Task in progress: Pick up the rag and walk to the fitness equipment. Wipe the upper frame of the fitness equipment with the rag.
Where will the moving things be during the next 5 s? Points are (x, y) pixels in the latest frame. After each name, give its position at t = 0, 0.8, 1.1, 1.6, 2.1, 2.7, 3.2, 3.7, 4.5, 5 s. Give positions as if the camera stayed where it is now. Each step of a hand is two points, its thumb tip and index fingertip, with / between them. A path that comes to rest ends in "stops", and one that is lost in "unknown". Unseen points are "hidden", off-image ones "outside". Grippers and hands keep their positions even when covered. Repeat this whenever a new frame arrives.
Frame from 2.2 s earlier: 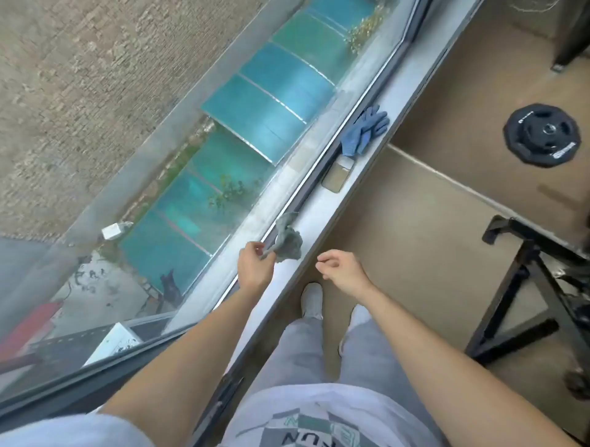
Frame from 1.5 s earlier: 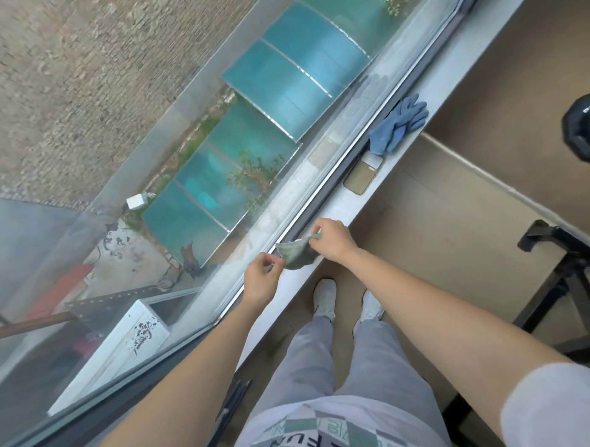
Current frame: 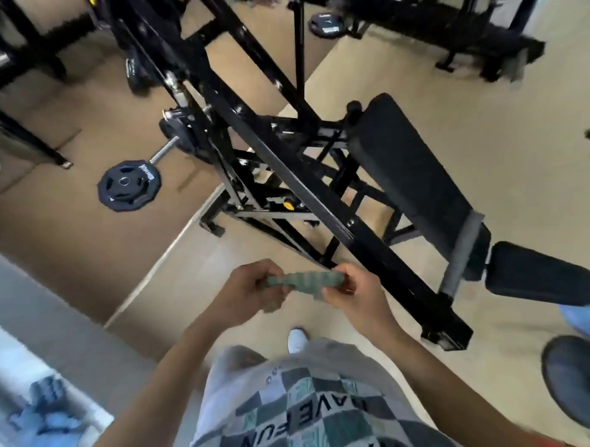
green rag: (307, 281) (369, 241) (376, 248) (386, 265) (449, 320) (438, 301) (447, 317) (423, 283) (398, 265) (433, 320)
left hand: (284, 291)/(281, 288) (372, 210)/(382, 198) (357, 238)/(371, 233) (366, 261)/(382, 248) (416, 314)/(440, 304) (397, 294)/(418, 288) (407, 320)/(438, 303) (369, 283)/(397, 268) (372, 262)/(380, 253) (417, 309)/(440, 309)
right hand: (325, 292)/(329, 287) (392, 259)/(433, 250) (367, 264)/(385, 246) (383, 284)/(397, 271) (445, 340)/(460, 332) (413, 325)/(434, 309) (439, 341)/(452, 330) (404, 302)/(417, 290) (378, 290)/(401, 277) (425, 324)/(424, 310)

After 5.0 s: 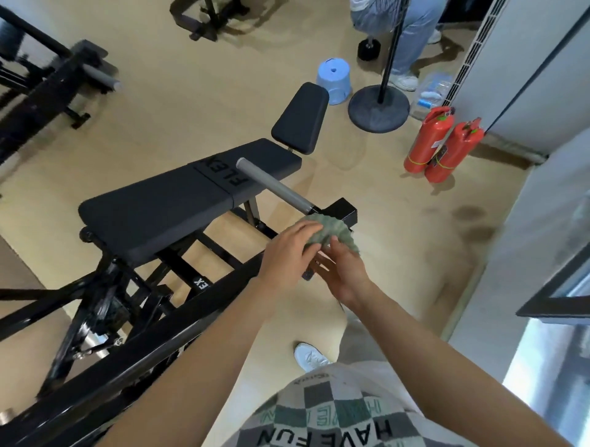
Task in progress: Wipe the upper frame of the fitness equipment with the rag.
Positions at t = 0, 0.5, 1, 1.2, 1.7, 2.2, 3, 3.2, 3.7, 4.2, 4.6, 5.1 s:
green rag: (328, 232) (313, 240) (264, 272) (245, 289) (291, 258) (308, 244) (254, 285) (261, 278) (262, 257) (272, 251) (281, 244) (261, 261)
left hand: (318, 244)/(319, 224) (314, 244)/(307, 221) (261, 274)/(250, 262) (237, 292)/(228, 278) (286, 263)/(273, 255) (314, 248)/(302, 237) (240, 285)/(231, 271) (245, 283)/(238, 268) (251, 279)/(245, 263) (261, 278)/(256, 265) (271, 272)/(268, 258) (251, 285)/(251, 283)
right hand: (331, 239)/(319, 236) (326, 226)/(306, 236) (262, 263)/(258, 274) (241, 281)/(240, 286) (300, 241)/(291, 248) (326, 227)/(307, 233) (288, 271)/(279, 277) (286, 272)/(288, 253) (264, 281)/(257, 262) (278, 276)/(272, 246) (293, 261)/(285, 243) (281, 275)/(275, 256)

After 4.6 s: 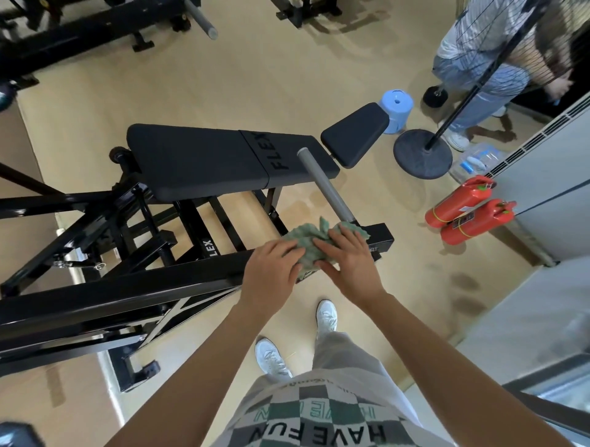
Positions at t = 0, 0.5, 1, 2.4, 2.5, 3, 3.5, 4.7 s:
green rag: (315, 241) (293, 250) (223, 273) (190, 283) (175, 285) (92, 305) (5, 324) (18, 318)
left hand: (297, 263)/(299, 249) (276, 267)/(276, 266) (223, 301)/(221, 297) (207, 284)/(162, 286) (193, 286)/(142, 288) (116, 306)/(44, 309) (31, 323)/outside (24, 312)/outside
right hand: (319, 262)/(317, 242) (307, 270)/(305, 251) (250, 278)/(232, 253) (210, 271)/(177, 264) (199, 275)/(166, 266) (119, 293)/(91, 282) (27, 317)/(3, 298) (51, 303)/(24, 294)

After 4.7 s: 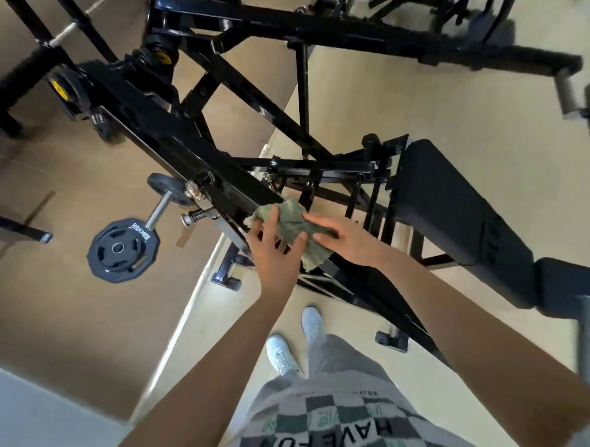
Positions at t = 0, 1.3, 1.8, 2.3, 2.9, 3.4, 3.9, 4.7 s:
green rag: (295, 230) (513, 393) outside outside outside (551, 416) (566, 372) (550, 393)
left hand: (306, 233)/(278, 206) (503, 397)/(490, 371) outside outside outside (538, 390)/(532, 380) (546, 352)/(549, 350) (476, 382)/(471, 359)
right hand: (315, 238)/(305, 215) (544, 418)/(531, 397) outside outside outside (570, 442)/(582, 404) (587, 362)/(576, 355) (535, 363)/(520, 382)

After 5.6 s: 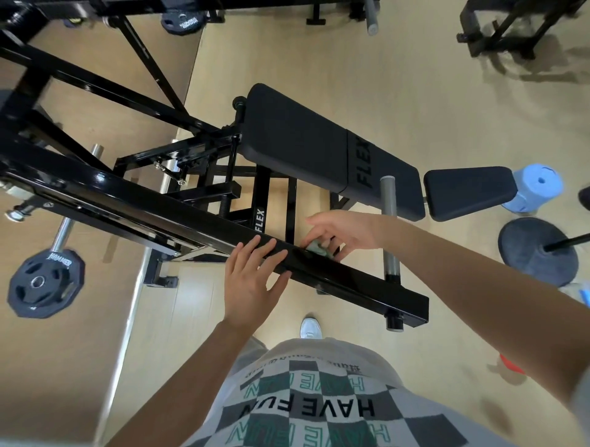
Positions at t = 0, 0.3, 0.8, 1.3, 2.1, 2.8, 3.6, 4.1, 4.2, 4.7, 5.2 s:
green rag: (319, 248) (336, 254) (346, 258) (351, 260) (313, 248) (228, 215) (177, 197) (165, 189) (170, 191) (136, 177) (127, 175)
left hand: (285, 267)/(279, 250) (284, 268)/(279, 250) (285, 268)/(280, 250) (282, 268)/(278, 250) (276, 281)/(280, 252) (186, 249)/(181, 221) (149, 232)/(149, 206) (150, 225)/(151, 206) (147, 219)/(148, 203) (112, 183)/(76, 171) (112, 189)/(81, 174)
right hand: (307, 224)/(301, 249) (314, 216)/(319, 256) (327, 222)/(329, 259) (358, 264)/(348, 262) (313, 278)/(310, 247) (228, 238)/(224, 214) (174, 217)/(174, 197) (166, 208)/(160, 189) (173, 207)/(167, 192) (137, 199)/(129, 178) (143, 177)/(117, 172)

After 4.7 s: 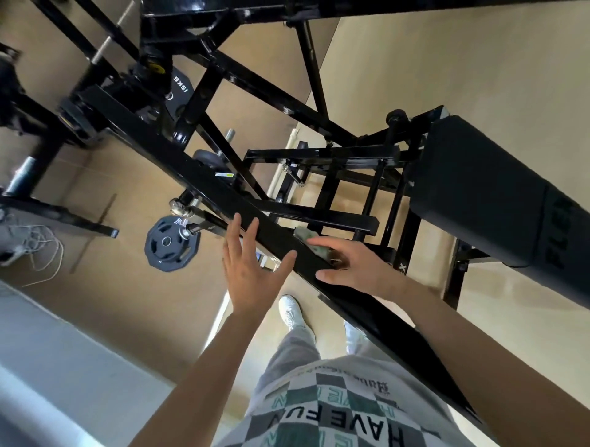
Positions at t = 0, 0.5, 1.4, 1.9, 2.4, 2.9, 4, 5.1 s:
green rag: (316, 245) (303, 234) (234, 185) (198, 159) (188, 156) (168, 143) (88, 84) (129, 114)
left hand: (292, 248)/(256, 220) (288, 250)/(259, 223) (254, 258)/(251, 226) (184, 208)/(179, 198) (174, 205)/(176, 200) (162, 196)/(164, 191) (83, 115)/(64, 100) (128, 143)/(118, 121)
right hand: (316, 275)/(306, 242) (317, 239)/(295, 230) (239, 194)/(225, 174) (212, 184)/(196, 172) (198, 177)/(188, 161) (179, 166)/(167, 156) (92, 99)/(86, 87) (131, 135)/(124, 112)

